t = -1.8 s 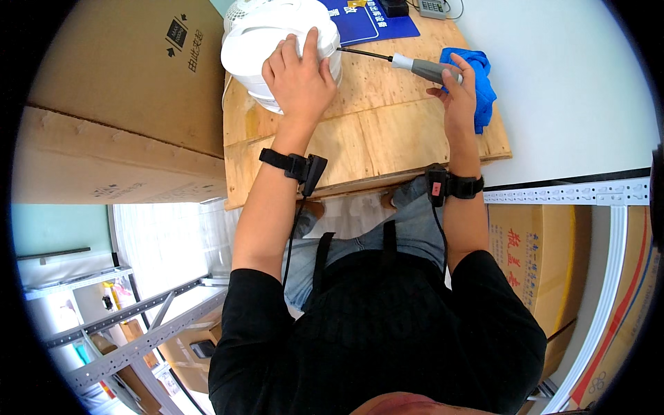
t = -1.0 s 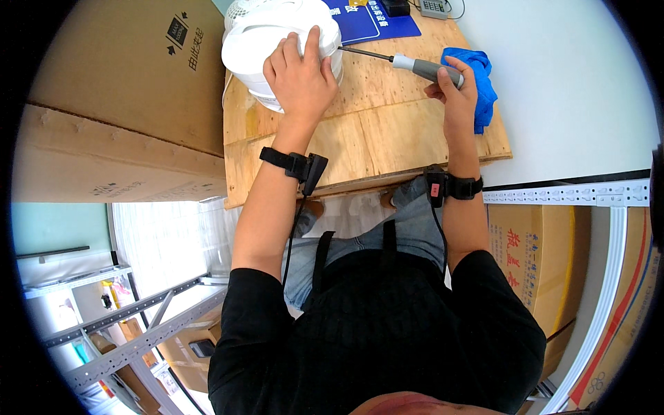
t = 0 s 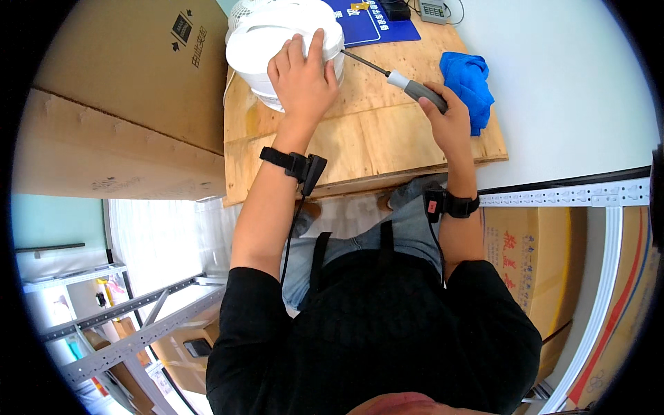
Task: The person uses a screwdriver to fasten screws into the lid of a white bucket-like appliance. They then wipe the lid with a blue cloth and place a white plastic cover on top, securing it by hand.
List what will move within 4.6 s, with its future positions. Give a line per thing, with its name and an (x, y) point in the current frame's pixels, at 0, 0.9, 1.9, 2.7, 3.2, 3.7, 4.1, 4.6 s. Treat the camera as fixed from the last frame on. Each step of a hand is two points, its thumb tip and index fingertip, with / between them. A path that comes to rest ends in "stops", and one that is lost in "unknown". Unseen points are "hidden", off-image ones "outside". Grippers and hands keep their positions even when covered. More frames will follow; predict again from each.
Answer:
grey-handled screwdriver: (400, 82) (390, 76) (383, 80) stops
blue cloth: (469, 88) (469, 88) (446, 63) (294, 22) (264, 23) (288, 1) (249, 30) outside
white bucket-like appliance: (282, 51) (282, 53) (285, 53) (281, 70) (288, 67) stops
left hand: (329, 62)/(322, 32) (329, 64)/(323, 30) (322, 74)/(312, 44) (288, 70)/(269, 51) (293, 42)/(269, 36) (290, 42)/(269, 36) (295, 42)/(268, 37) (303, 45)/(269, 34)
right hand: (419, 99)/(426, 87) (402, 93)/(409, 83) (455, 71)/(461, 43) (331, 39)/(305, 35) (326, 41)/(313, 40) (327, 13)/(303, 12) (341, 43)/(311, 43) (318, 7)/(291, 11)

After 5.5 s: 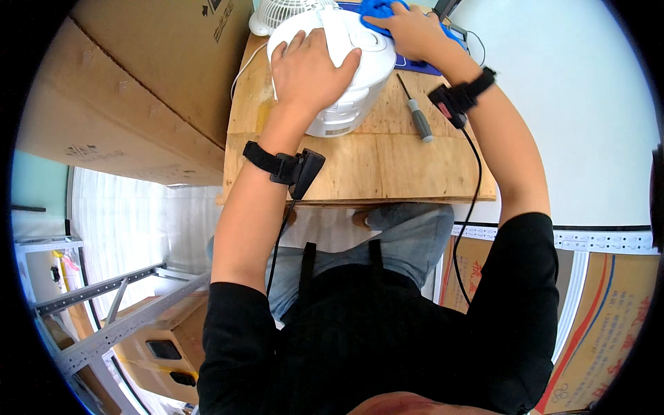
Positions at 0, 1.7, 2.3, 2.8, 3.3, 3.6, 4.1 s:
blue cloth: (405, 18) (414, 28) (418, 20) (407, 29) (407, 14) (402, 28) (375, 7)
right hand: (398, 35)/(367, 18) (370, 45)/(355, 38) (365, 42)/(364, 39) (385, 53)/(364, 52) (370, 33)/(358, 27) (401, 26)/(366, 7) (358, 17)/(322, 8)

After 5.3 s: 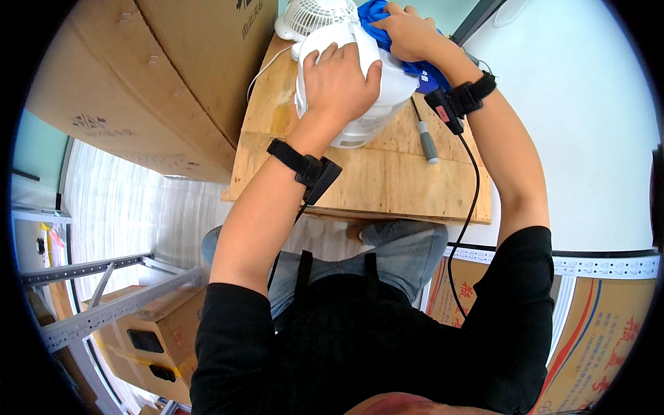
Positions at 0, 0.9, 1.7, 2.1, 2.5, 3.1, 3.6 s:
blue cloth: (399, 44) (419, 82) (418, 78) (410, 67) (412, 92) (419, 82) (423, 88)
white bucket-like appliance: (355, 83) (357, 85) (358, 86) (353, 84) (353, 86) (340, 89) (336, 89)
left hand: (375, 63)/(351, 48) (359, 40)/(344, 29) (366, 51)/(346, 34) (346, 49)/(337, 35) (317, 49)/(316, 32) (312, 77)/(280, 56) (306, 63)/(290, 27)
right hand: (393, 41)/(370, 27) (400, 104)/(372, 94) (394, 100)/(370, 85) (389, 78)/(363, 59) (391, 117)/(369, 99) (403, 102)/(381, 81) (416, 108)/(388, 93)

